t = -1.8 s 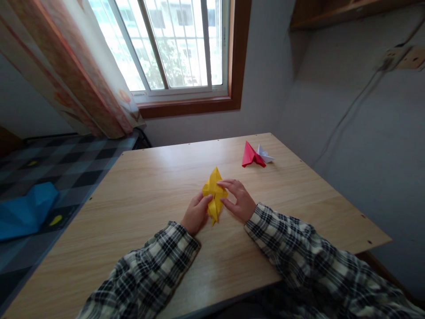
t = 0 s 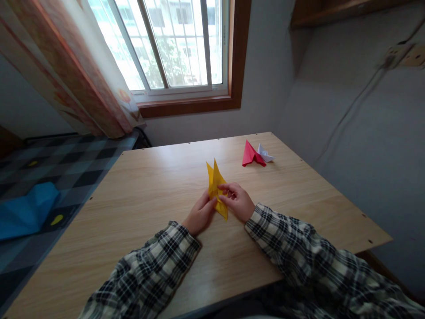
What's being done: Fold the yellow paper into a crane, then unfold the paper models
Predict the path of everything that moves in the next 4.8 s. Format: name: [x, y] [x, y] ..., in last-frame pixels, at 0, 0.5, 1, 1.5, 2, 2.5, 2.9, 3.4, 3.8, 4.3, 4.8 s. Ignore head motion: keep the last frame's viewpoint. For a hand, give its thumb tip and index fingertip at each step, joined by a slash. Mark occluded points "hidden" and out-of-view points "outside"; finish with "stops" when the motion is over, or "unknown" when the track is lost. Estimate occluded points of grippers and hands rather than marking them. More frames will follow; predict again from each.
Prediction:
yellow origami paper: [216, 188] [221, 189] [219, 191] [219, 194] [218, 193] [214, 203] [211, 190] [210, 176] [213, 182] [214, 188] [217, 197]
right hand: [219, 197]/[218, 188] [218, 195]/[223, 194] [222, 191]/[224, 192] [224, 191]/[225, 185] [225, 194]/[222, 189] [221, 194]/[222, 202] [232, 180]/[232, 194] [236, 177]/[233, 183] [239, 177]/[236, 176] [233, 179]/[233, 173] [233, 185]/[230, 177]

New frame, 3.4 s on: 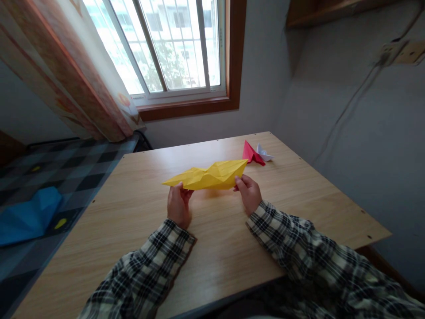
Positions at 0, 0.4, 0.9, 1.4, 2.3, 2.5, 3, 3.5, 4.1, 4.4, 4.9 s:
yellow origami paper: [209, 177] [212, 183] [214, 189] [216, 197] [215, 191] [215, 192] [212, 191] [212, 191] [211, 190] [192, 181] [169, 172]
left hand: [182, 182]/[186, 179] [187, 183]/[188, 180] [195, 187]/[193, 176] [175, 181]/[193, 189] [190, 188]/[187, 171] [207, 196]/[207, 184] [216, 205]/[210, 188] [206, 180]/[208, 173] [206, 182]/[205, 173] [182, 176]/[179, 170] [156, 170]/[153, 167]
right hand: [235, 177]/[232, 183] [238, 177]/[235, 176] [232, 180]/[232, 173] [233, 185]/[229, 177] [236, 188]/[236, 167] [234, 191]/[231, 175] [214, 186]/[213, 176] [211, 189]/[211, 177] [219, 186]/[218, 176] [234, 181]/[232, 176] [247, 170]/[243, 167]

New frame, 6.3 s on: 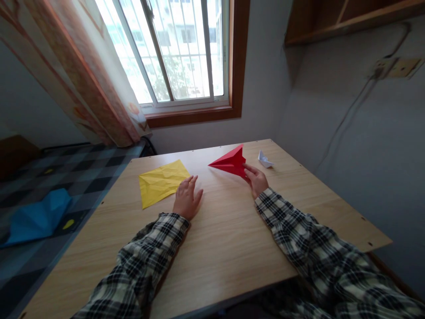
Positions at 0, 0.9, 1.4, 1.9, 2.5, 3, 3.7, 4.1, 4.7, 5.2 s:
red origami paper: [232, 163] [226, 174] [226, 170] [229, 161] [235, 165] [233, 167] [233, 168] [230, 168] [230, 170] [228, 168]
left hand: [201, 190]/[197, 177] [204, 187]/[204, 178] [210, 185]/[212, 179] [216, 177]/[216, 170] [221, 182]/[220, 172] [217, 179]/[215, 171] [214, 177]/[216, 171] [212, 178]/[210, 172] [209, 174]/[213, 179] [211, 175]/[209, 174]
right hand: [244, 169]/[243, 163] [245, 174]/[240, 169] [253, 163]/[242, 165] [229, 176]/[228, 177] [229, 179]/[231, 179] [229, 185]/[229, 181] [230, 180]/[231, 179] [230, 179]/[232, 179] stops

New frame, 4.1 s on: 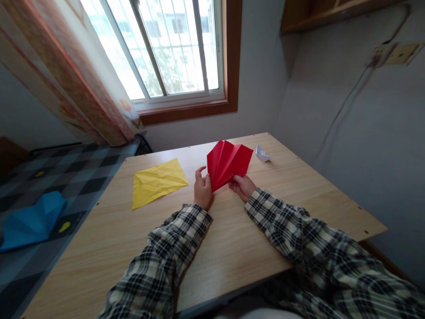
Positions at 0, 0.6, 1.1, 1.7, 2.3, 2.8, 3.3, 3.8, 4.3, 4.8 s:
red origami paper: [227, 164] [227, 166] [225, 163] [222, 159] [209, 158] [214, 156] [210, 157] [209, 158] [217, 158] [221, 158]
left hand: [209, 174]/[207, 168] [206, 170]/[210, 175] [208, 172]/[206, 171] [205, 171]/[207, 176] [201, 169]/[202, 174] [203, 170]/[205, 176] [200, 169]/[200, 174] [204, 170]/[205, 177] [211, 175]/[210, 179] [208, 174]/[207, 175]
right hand: [227, 175]/[229, 175] [227, 174]/[229, 175] [229, 173]/[232, 174] [234, 171]/[238, 171] [230, 168]/[235, 173] [227, 173]/[233, 177] [230, 175]/[234, 177] [234, 167]/[235, 168] [237, 164]/[236, 170] [233, 170]/[231, 168]

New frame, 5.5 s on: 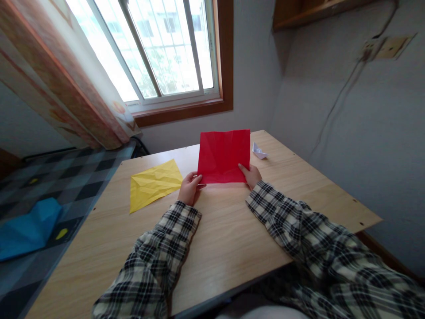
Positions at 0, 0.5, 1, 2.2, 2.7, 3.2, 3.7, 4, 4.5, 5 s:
red origami paper: [224, 157] [217, 163] [219, 162] [220, 184] [217, 174] [215, 160] [216, 165] [213, 164] [213, 157] [214, 154]
left hand: [204, 176]/[202, 174] [207, 178]/[209, 177] [208, 177]/[209, 177] [197, 176]/[200, 173] [196, 175]/[193, 177] [196, 173]/[197, 175] [204, 186]/[208, 178] [204, 185]/[206, 174] [201, 176]/[200, 173] [202, 176]/[201, 174]
right hand: [237, 164]/[237, 163] [235, 166]/[233, 167] [238, 161]/[237, 165] [237, 172]/[239, 170] [236, 168]/[234, 167] [238, 167]/[236, 165] [239, 165]/[238, 164] [231, 170]/[232, 171] [230, 174]/[230, 170] [232, 170]/[233, 169]

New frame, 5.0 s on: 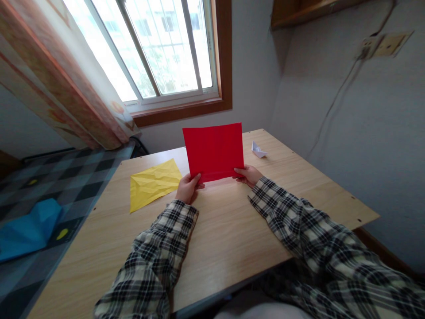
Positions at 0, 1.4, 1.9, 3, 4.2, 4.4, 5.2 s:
red origami paper: [214, 153] [222, 185] [221, 188] [227, 189] [210, 162] [209, 162] [152, 180]
left hand: [203, 175]/[201, 174] [202, 176]/[200, 175] [201, 175]/[202, 172] [204, 180]/[204, 178] [196, 170]/[198, 176] [192, 170]/[195, 176] [138, 190]/[119, 185]
right hand: [231, 169]/[232, 168] [235, 169]/[233, 168] [235, 171]/[234, 169] [234, 170]/[235, 169] [233, 165]/[234, 173] [236, 162]/[237, 171] [239, 161]/[239, 170]

